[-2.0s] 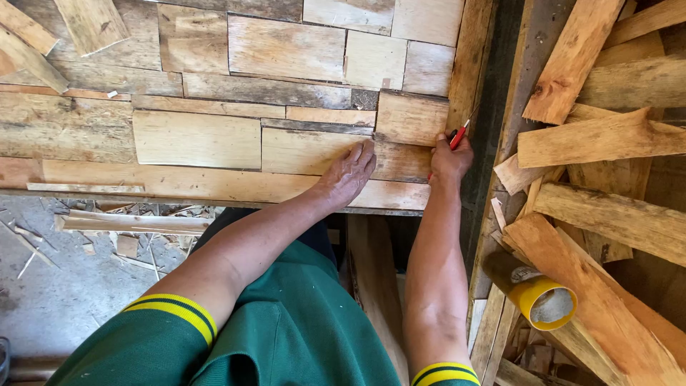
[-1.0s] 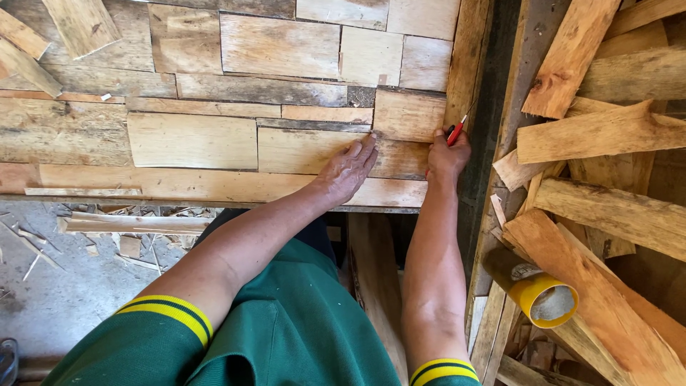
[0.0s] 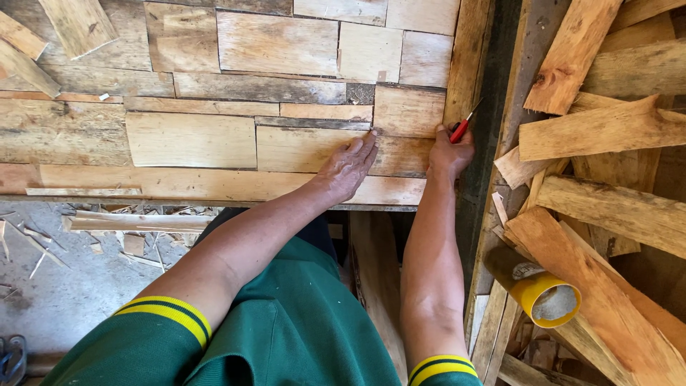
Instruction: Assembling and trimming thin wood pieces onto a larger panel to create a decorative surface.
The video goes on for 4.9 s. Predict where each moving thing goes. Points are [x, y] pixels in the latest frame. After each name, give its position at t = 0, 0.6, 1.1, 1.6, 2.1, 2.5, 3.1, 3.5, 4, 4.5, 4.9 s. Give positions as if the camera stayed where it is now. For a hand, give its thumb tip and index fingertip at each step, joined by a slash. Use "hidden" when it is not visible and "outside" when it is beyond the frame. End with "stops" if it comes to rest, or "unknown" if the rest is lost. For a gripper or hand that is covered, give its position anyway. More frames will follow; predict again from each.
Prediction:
red utility knife: [461, 129] [462, 130] [459, 150] [432, 185] [393, 192] [394, 175] [397, 169] [400, 167] [413, 170] [411, 176] [362, 135]
tan rectangular wood piece with dark edge: [408, 112] [409, 110] [409, 111] [410, 118] [406, 121] [408, 121] [407, 120] [408, 119] [407, 121] [401, 129] [341, 107]
left hand: [357, 171]/[373, 142] [356, 171]/[374, 141] [358, 179]/[374, 141] [357, 128]/[374, 109] [365, 141]/[375, 132] [372, 144]/[380, 138] [371, 145]/[381, 138] [369, 142]/[382, 138] [382, 120]/[371, 104] [377, 132]/[376, 121] [323, 137]/[316, 123]
right hand: [440, 125]/[450, 125] [441, 125]/[451, 123] [442, 146]/[455, 143] [416, 183]/[435, 180] [407, 182]/[398, 175] [412, 168]/[406, 161] [417, 163]/[410, 156] [422, 160]/[411, 153] [433, 166]/[421, 156] [431, 171]/[417, 158] [365, 128]/[367, 115]

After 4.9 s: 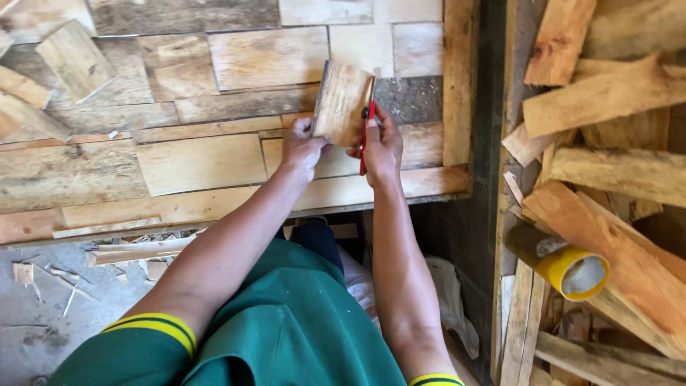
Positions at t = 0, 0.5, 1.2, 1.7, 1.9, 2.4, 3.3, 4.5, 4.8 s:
red utility knife: [368, 127] [365, 92] [369, 94] [366, 94] [366, 94] [367, 94] [367, 91] [364, 115] [363, 130]
tan rectangular wood piece with dark edge: [343, 103] [337, 88] [344, 86] stops
left hand: [328, 135]/[320, 122] [327, 120]/[315, 113] [339, 122]/[345, 107] [335, 123]/[345, 112] [339, 123]/[345, 111] [337, 124]/[345, 114] [334, 120]/[343, 105] [339, 125]/[342, 120] [345, 116]/[341, 122]
right hand: [370, 119]/[370, 107] [365, 98]/[365, 83] [370, 106]/[382, 81] [367, 102]/[377, 82] [367, 102]/[376, 81] [366, 103]/[376, 80] [373, 100]/[375, 77] [373, 124]/[373, 104] [370, 136]/[369, 115]

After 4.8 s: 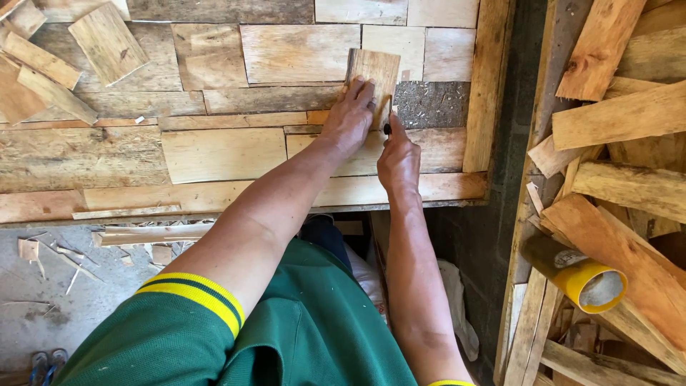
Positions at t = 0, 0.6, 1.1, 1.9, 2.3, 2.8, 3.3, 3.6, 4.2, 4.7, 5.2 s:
red utility knife: [388, 129] [385, 149] [386, 161] [395, 94] [393, 92] [395, 91] [405, 109] [407, 98] [413, 102] [427, 134] [335, 170]
tan rectangular wood piece with dark edge: [372, 85] [374, 85] [373, 83] [373, 82] [371, 84] [373, 84] [373, 83] [376, 83] [380, 91] [353, 102] [300, 119]
thin wood sliver: hidden hidden hidden hidden hidden hidden hidden hidden [408, 75] [431, 106] [310, 167]
left hand: [371, 113]/[365, 119] [374, 107]/[365, 114] [374, 106]/[369, 106] [365, 123]/[366, 124] [364, 121]/[370, 107] [358, 119]/[367, 111] [371, 119]/[371, 114] [362, 120]/[374, 101] [359, 100]/[340, 78] [342, 115]/[337, 109] [276, 106]/[276, 107]
right hand: [395, 136]/[395, 115] [392, 158]/[392, 138] [392, 171]/[392, 149] [398, 103]/[407, 80] [396, 99]/[404, 77] [401, 98]/[401, 76] [388, 116]/[418, 97] [389, 113]/[412, 95] [394, 111]/[403, 108] [406, 131]/[409, 126] [343, 171]/[340, 165]

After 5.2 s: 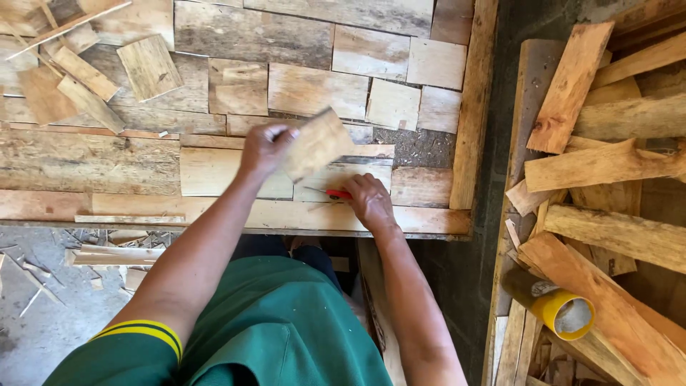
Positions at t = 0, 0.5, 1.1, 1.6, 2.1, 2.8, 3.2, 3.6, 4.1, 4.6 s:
red utility knife: [337, 194] [356, 188] stops
tan rectangular wood piece with dark edge: [315, 145] [333, 170] [348, 173] [348, 173] [348, 173] [348, 173] [329, 170] [327, 172] [326, 172] [321, 167]
thin wood sliver: [315, 190] [332, 204] stops
left hand: [295, 132]/[294, 133] [334, 144]/[338, 137] [367, 133]/[378, 114] [367, 131]/[377, 112] [365, 133]/[376, 112] [356, 121]/[368, 101] [302, 163]/[297, 149] [304, 157]/[296, 130] [294, 167]/[283, 159] [294, 178]/[291, 174]
right hand: [347, 194]/[345, 188] [409, 157]/[405, 160] [427, 136]/[429, 137] [426, 135]/[429, 137] [429, 138]/[436, 117] [421, 138]/[422, 136] [399, 145]/[396, 139] [395, 145]/[394, 138] [381, 152]/[380, 151] [353, 165]/[355, 156]

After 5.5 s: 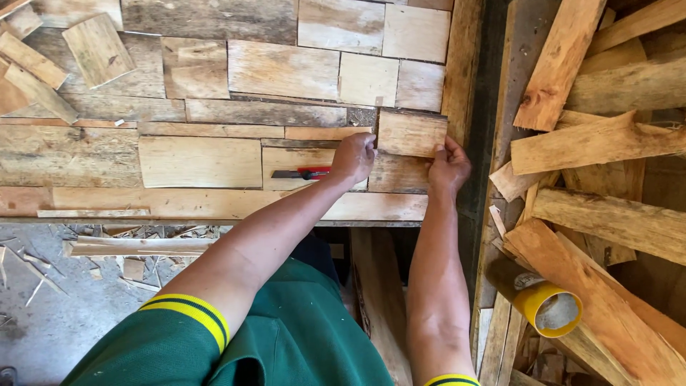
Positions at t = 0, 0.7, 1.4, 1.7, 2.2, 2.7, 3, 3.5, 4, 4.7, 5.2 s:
left hand: [373, 150]/[374, 151] [377, 152]/[374, 144] [380, 153]/[374, 140] [380, 153]/[373, 139] [376, 156]/[376, 139] [365, 173]/[373, 159] [364, 175]/[373, 162] [369, 170]/[378, 152] [366, 165]/[378, 150] [369, 173]/[380, 150] [370, 160]/[375, 132]
right hand: [438, 144]/[440, 136] [435, 144]/[437, 142] [434, 144]/[436, 140] [436, 144]/[435, 139] [436, 142]/[435, 137] [435, 156]/[437, 153] [433, 156]/[436, 155] [431, 151]/[437, 150] [432, 148]/[435, 149] [432, 150]/[436, 151] [438, 149]/[444, 135]

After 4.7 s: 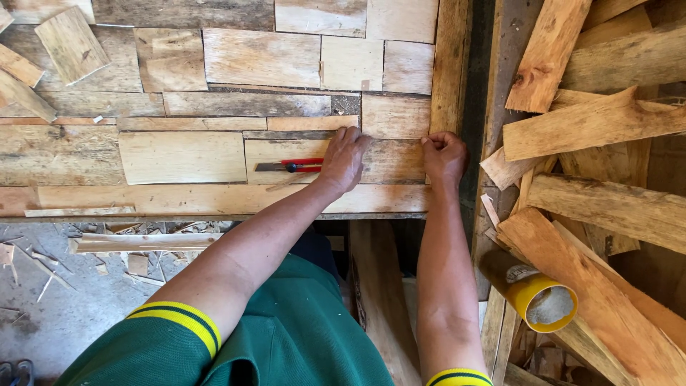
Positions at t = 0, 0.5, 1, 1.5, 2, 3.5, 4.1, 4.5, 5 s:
red utility knife: [296, 165] [296, 165] [296, 165] [296, 165] [296, 165] [284, 170] [267, 162] [261, 164] [257, 168]
left hand: [358, 166]/[368, 141] [358, 152]/[361, 122] [365, 149]/[361, 107] [367, 149]/[361, 100] [365, 147]/[357, 96] [236, 201]/[231, 195] [47, 116]/[43, 110] [13, 66]/outside [19, 80]/outside
right hand: [425, 138]/[429, 140] [430, 137]/[436, 122] [421, 125]/[431, 104] [409, 120]/[423, 93] [417, 121]/[429, 100] [309, 180]/[307, 166] [284, 177]/[280, 159] [280, 176]/[276, 164] [283, 172]/[275, 165]

